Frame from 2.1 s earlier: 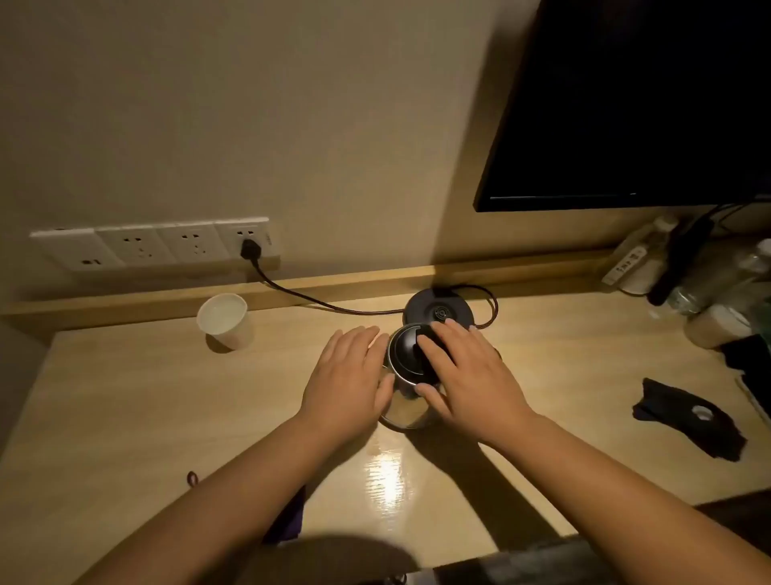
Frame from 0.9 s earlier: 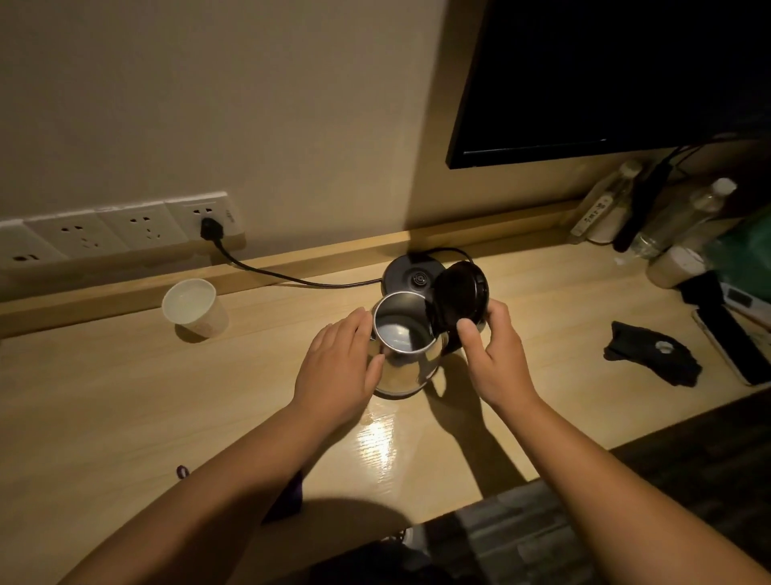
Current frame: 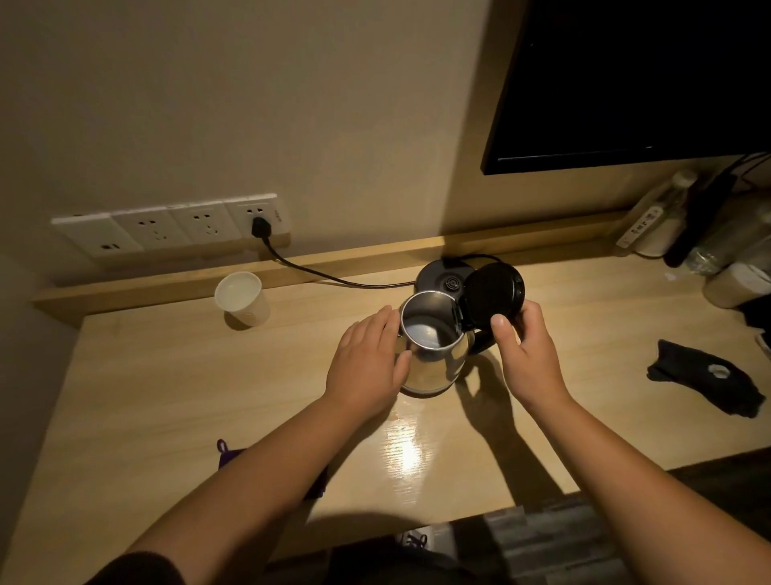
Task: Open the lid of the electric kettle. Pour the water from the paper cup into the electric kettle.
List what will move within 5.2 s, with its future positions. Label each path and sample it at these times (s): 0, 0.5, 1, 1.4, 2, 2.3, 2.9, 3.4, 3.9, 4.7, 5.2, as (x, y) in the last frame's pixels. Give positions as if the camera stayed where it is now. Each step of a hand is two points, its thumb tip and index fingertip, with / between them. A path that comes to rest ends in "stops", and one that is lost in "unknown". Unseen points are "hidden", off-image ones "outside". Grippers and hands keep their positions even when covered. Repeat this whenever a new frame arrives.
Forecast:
white paper cup: (242, 298) (242, 298) (242, 298) (242, 298) (242, 298) (242, 298) (242, 292) (301, 282) (365, 269) (397, 285) (401, 285)
left hand: (408, 346)/(396, 304) (405, 350)/(392, 308) (356, 372)/(338, 334) (267, 397)/(244, 356) (219, 372)/(201, 338) (240, 341)/(208, 310) (264, 308)/(231, 284) (314, 305)/(292, 265) (368, 301)/(358, 243) (389, 313)/(401, 256) (390, 312)/(406, 257)
right hand: (494, 316)/(498, 306) (498, 315)/(506, 291) (397, 384)/(398, 348) (327, 401)/(333, 362) (298, 394)/(320, 365) (329, 406)/(362, 379) (337, 409)/(366, 383) stops

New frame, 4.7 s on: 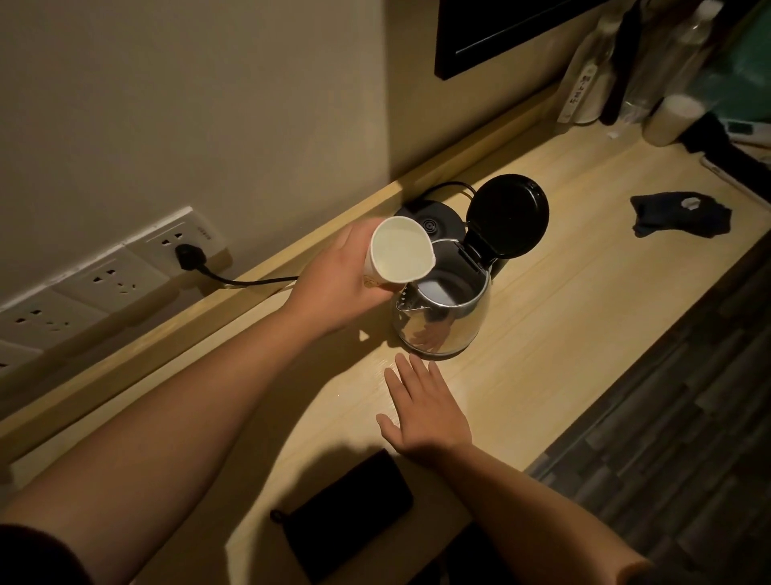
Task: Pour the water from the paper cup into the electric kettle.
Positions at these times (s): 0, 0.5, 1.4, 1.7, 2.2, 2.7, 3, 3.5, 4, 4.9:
white paper cup: (398, 252) (402, 250) (407, 252) (407, 252) (409, 252) stops
left hand: (402, 287)/(386, 217) (403, 285)/(393, 216) (400, 289)/(399, 216) (401, 289)/(400, 217) (401, 289)/(404, 216) (401, 288)/(407, 215) (401, 289)/(408, 216) stops

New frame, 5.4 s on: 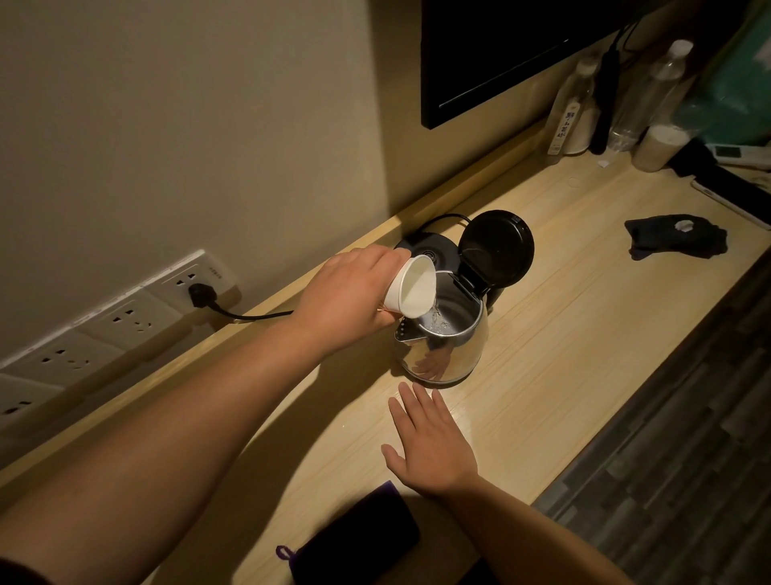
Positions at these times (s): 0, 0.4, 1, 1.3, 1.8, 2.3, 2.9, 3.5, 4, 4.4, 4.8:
white paper cup: (411, 287) (412, 287) (413, 286) (412, 287) (411, 285) (410, 285) (411, 285) (413, 285) (415, 284) (424, 284) (436, 285)
left hand: (397, 316)/(409, 252) (398, 317)/(410, 253) (399, 316)/(412, 253) (397, 313)/(413, 252) (397, 312)/(411, 251) (402, 319)/(413, 251) (404, 318)/(416, 248) (409, 319)/(422, 247) (417, 322)/(427, 247) (425, 322)/(438, 247) (430, 303)/(462, 238)

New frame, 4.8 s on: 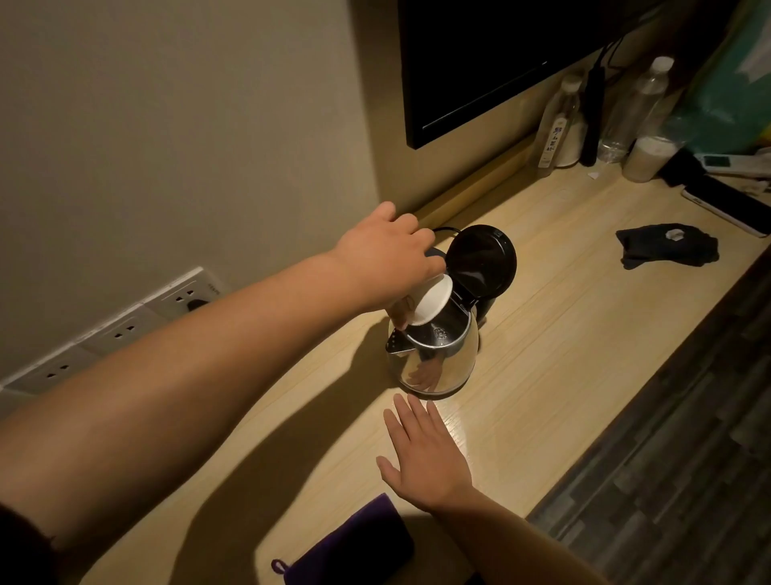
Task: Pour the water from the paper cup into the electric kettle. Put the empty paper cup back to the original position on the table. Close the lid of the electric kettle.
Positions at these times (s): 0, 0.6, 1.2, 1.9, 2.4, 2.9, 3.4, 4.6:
white paper cup: (424, 298) (253, 427) (225, 411) (218, 382) stops
left hand: (418, 316)/(448, 252) (270, 446)/(222, 403) (225, 434)/(196, 403) (224, 408)/(190, 378) (230, 516)/(193, 477) (280, 547)/(245, 496) (401, 452)/(381, 422) (417, 375)/(394, 328)
right hand: (379, 458)/(392, 420) (348, 427)/(347, 402) (236, 391)/(226, 388) (232, 363)/(223, 366) (275, 459)/(274, 409) (334, 512)/(327, 452) (501, 387)/(491, 375) (430, 339)/(421, 321)

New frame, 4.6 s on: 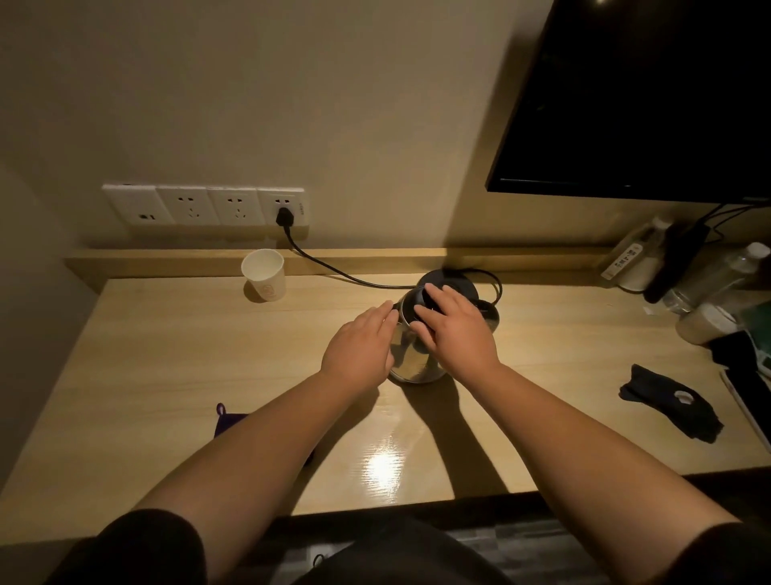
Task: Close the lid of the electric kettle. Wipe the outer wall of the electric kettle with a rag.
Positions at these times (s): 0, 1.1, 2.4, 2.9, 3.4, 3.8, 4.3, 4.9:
stainless steel electric kettle with black lid: (417, 339) (417, 339) (421, 334) (421, 334) (419, 335) (423, 332) (405, 344) (453, 340)
purple rag: (241, 426) (241, 426) (241, 426) (265, 439) (276, 432) (281, 431) (304, 400) (425, 307)
left hand: (391, 341)/(396, 301) (393, 341)/(397, 302) (290, 451)/(290, 407) (284, 465)/(287, 419) (285, 455)/(287, 423) (281, 464)/(283, 427) (303, 404)/(298, 382) (429, 319)/(425, 288)
right hand: (415, 323)/(418, 310) (420, 324)/(421, 308) (368, 440)/(366, 416) (348, 466)/(366, 420) (470, 325)/(483, 330) (434, 272)/(436, 282) (371, 288)/(372, 271) (450, 280)/(447, 262)

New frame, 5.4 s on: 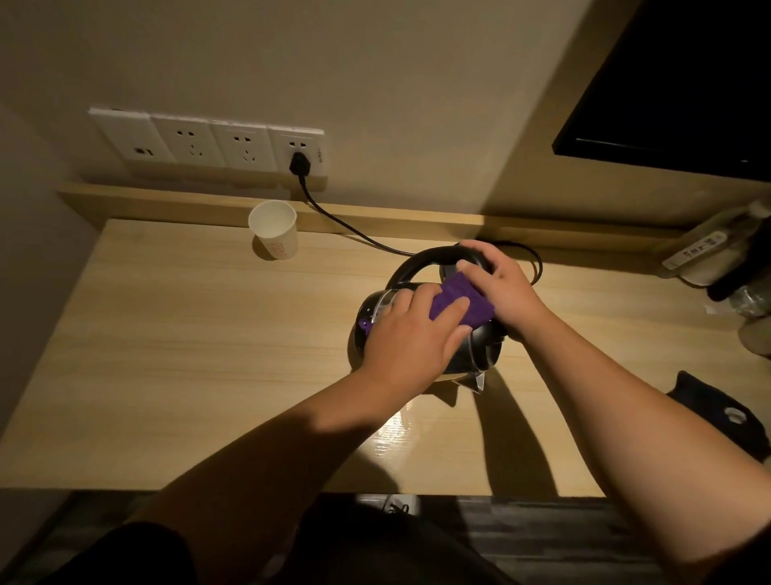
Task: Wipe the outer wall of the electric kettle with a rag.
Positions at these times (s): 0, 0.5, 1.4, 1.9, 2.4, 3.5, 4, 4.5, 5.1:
stainless steel electric kettle with black lid: (440, 329) (424, 330) (417, 322) (415, 320) (419, 318) (424, 319) (423, 319) (428, 328) (429, 338)
purple rag: (457, 303) (394, 280) (360, 289) (438, 322) (356, 307) (355, 311) (396, 343) (343, 334) (374, 289)
left hand: (459, 325)/(454, 294) (389, 285)/(384, 275) (354, 291)/(349, 280) (435, 349)/(437, 316) (358, 327)/(351, 298) (356, 335)/(350, 303) (386, 380)/(395, 337) (340, 354)/(340, 325) (375, 286)/(377, 273)
right hand: (459, 260)/(460, 240) (447, 259)/(448, 237) (451, 252)/(454, 236) (461, 257)/(462, 244) (464, 251)/(461, 244) (473, 268)/(477, 274) (471, 274)/(473, 286) (469, 268)/(468, 270) (456, 269)/(448, 252)

